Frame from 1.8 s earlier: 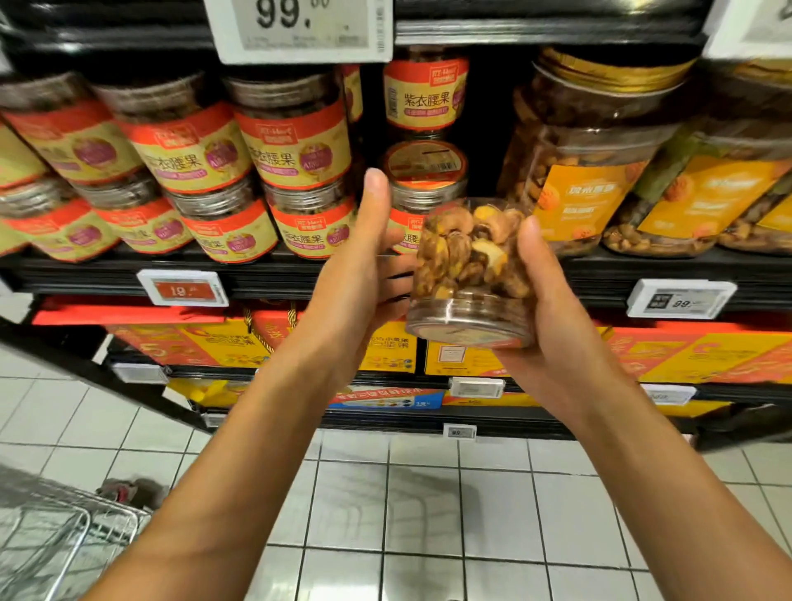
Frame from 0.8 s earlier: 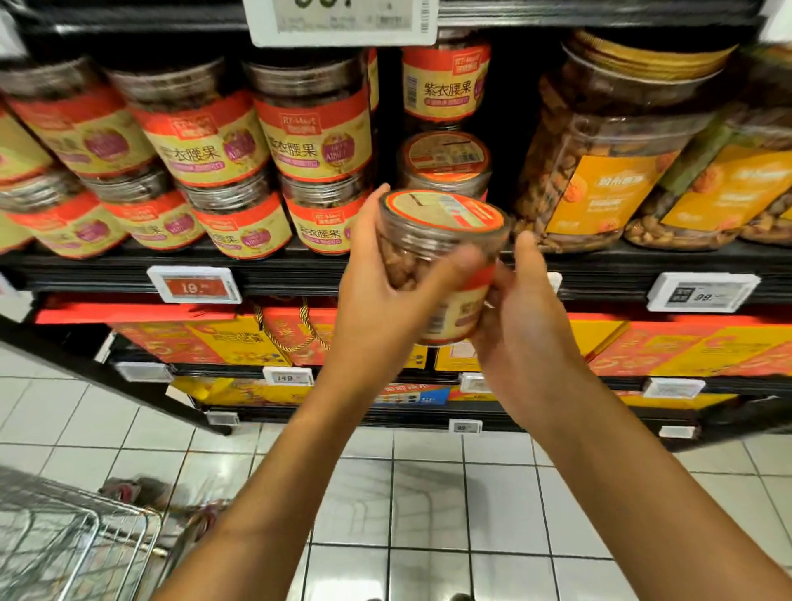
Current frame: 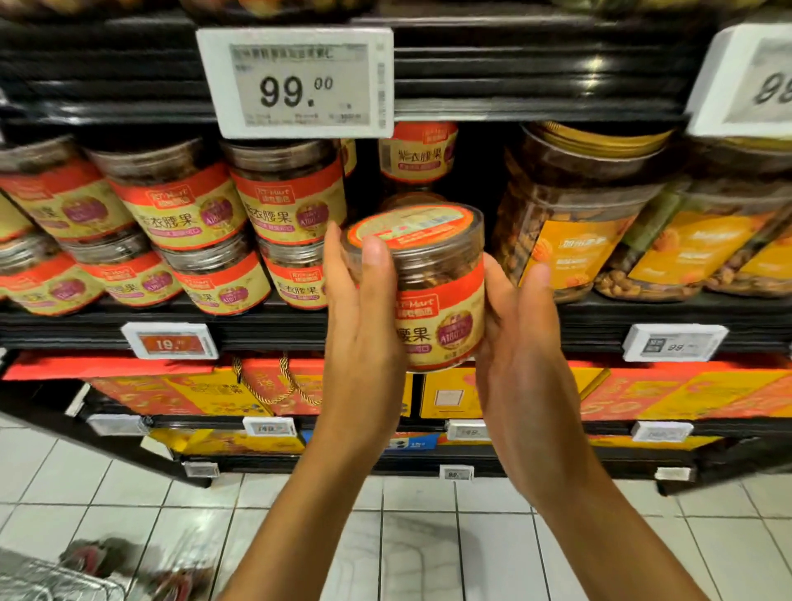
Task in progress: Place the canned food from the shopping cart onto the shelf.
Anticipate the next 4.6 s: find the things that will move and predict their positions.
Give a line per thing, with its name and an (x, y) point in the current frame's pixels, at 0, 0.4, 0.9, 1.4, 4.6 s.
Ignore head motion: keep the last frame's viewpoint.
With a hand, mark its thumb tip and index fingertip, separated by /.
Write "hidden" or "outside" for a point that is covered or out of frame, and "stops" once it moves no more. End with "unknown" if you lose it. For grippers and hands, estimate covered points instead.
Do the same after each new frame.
cashew jar with red and yellow label: (421, 288) (421, 219) (428, 194) (423, 199) (423, 199)
left hand: (377, 242)/(361, 208) (337, 181)/(367, 187) (358, 190)/(407, 168) (364, 218)/(392, 186) outside
right hand: (486, 274)/(412, 309) (531, 195)/(454, 168) (497, 182)/(460, 178) (480, 205)/(461, 194) outside

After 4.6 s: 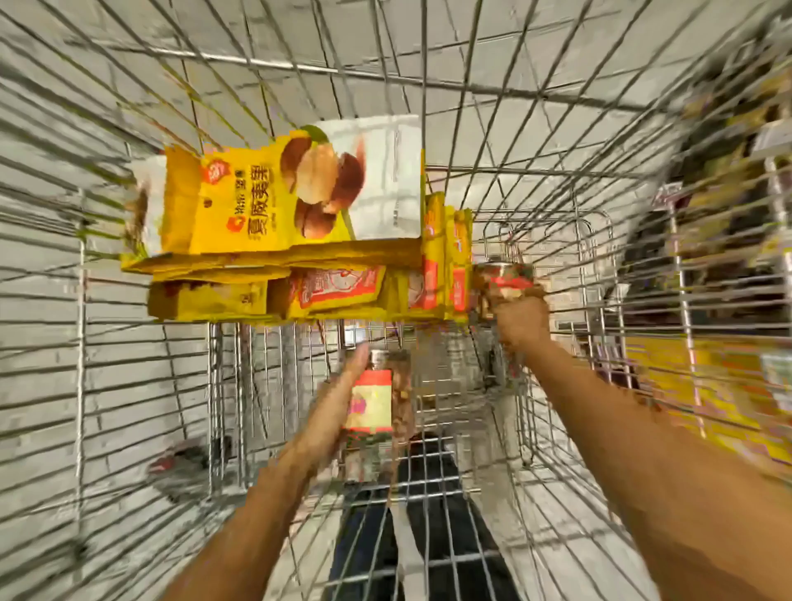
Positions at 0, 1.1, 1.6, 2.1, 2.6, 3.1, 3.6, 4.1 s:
cashew jar with red and yellow label: (377, 394) hidden hidden outside outside outside hidden hidden
cashew jar with red and yellow label: (505, 285) hidden hidden outside hidden hidden hidden hidden

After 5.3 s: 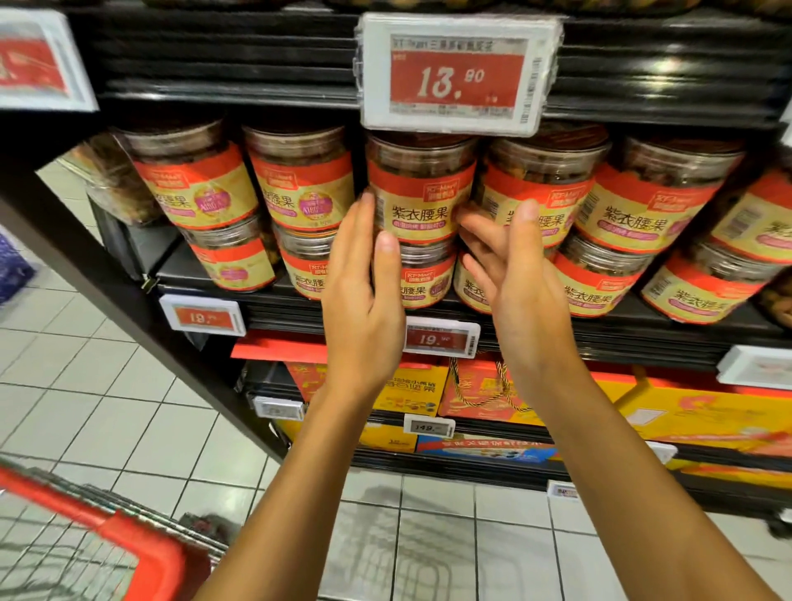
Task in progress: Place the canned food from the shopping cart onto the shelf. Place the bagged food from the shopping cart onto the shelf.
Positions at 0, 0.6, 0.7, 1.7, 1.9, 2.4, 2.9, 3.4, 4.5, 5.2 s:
cashew jar with red and yellow label: (421, 190) (372, 164) (372, 164) hidden hidden hidden hidden hidden hidden hidden
left hand: (381, 238)/(364, 194) outside unknown
right hand: (521, 209)/(457, 210) (266, 330)/(101, 439) unknown

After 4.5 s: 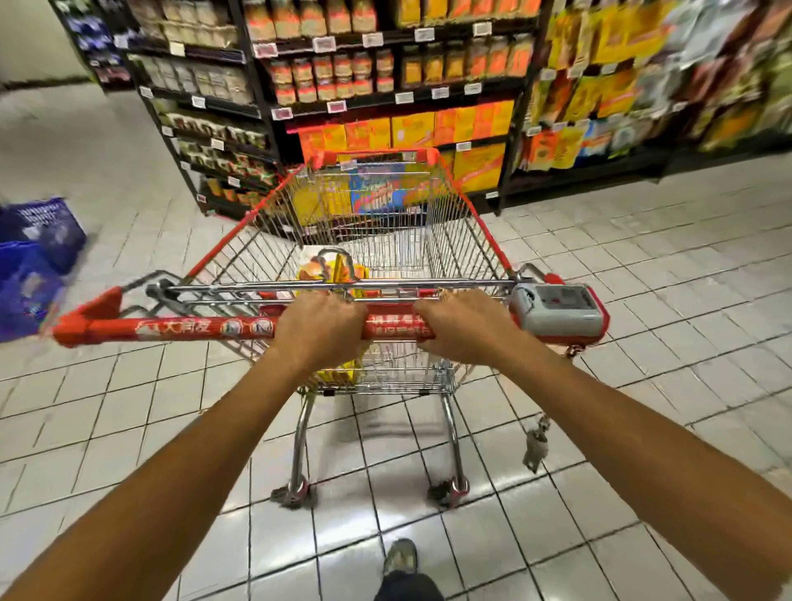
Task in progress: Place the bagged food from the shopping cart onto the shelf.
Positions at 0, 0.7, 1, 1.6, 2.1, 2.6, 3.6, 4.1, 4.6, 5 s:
metal shopping cart with red trim: (365, 260) (459, 211) (492, 189) (542, 176) (559, 175) (561, 187) stops
yellow and white macadamia bag: (317, 266) (317, 266) (317, 266) (317, 266) (317, 266) (317, 266) (317, 266) (317, 266) (317, 266) (527, 200)
left hand: (374, 329)/(353, 320) (573, 213)/(556, 209) (641, 180)/(619, 176) (665, 162)/(645, 157) (684, 164)/(679, 156) outside (712, 102)/(717, 98) (645, 86)/(647, 79) (554, 185)/(559, 177) (528, 203)/(519, 208)
right hand: (409, 336)/(407, 311) (607, 211)/(597, 193) (663, 178)/(651, 160) (740, 145)/(726, 131) (755, 140)/(748, 130) outside (729, 87)/(729, 91) (623, 61)/(626, 65) (516, 180)/(511, 187) (532, 183)/(523, 192)

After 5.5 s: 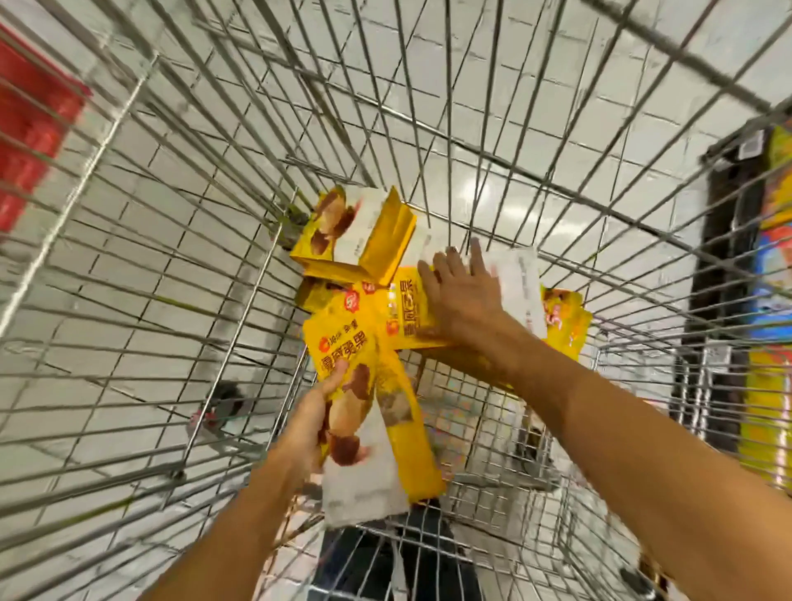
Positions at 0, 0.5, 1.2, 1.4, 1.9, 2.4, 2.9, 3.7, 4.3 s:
yellow and white macadamia bag: (359, 415) (272, 388) hidden hidden hidden hidden hidden hidden hidden
yellow and white macadamia bag: (458, 300) (518, 435) hidden hidden hidden hidden hidden hidden hidden
left hand: (346, 360)/(364, 388) (283, 333)/(298, 346) unknown
right hand: (421, 318)/(429, 254) (510, 418)/(538, 401) unknown

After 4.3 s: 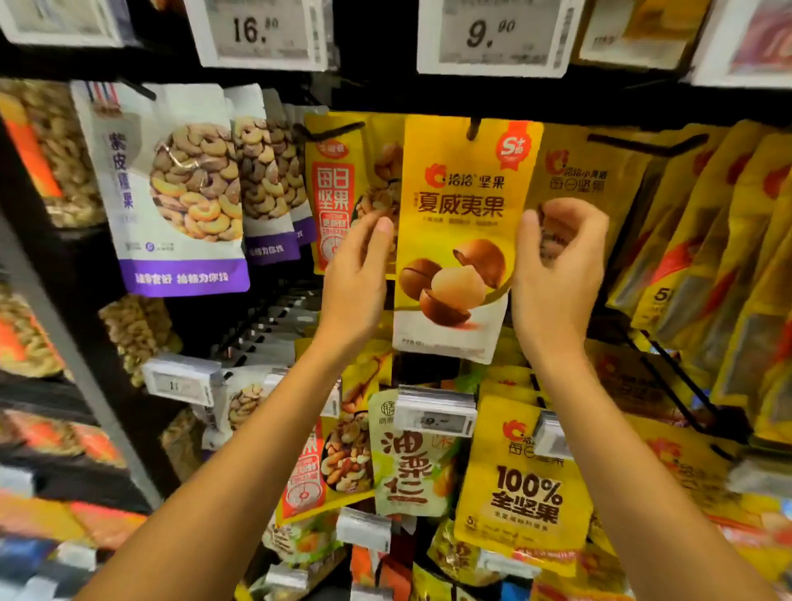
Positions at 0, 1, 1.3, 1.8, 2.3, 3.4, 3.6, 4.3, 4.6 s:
yellow and red mixed nuts bag: outside outside outside outside hidden hidden outside (267, 309) (283, 261)
yellow and red mixed nuts bag: hidden hidden hidden outside outside outside outside (461, 445) (425, 386)

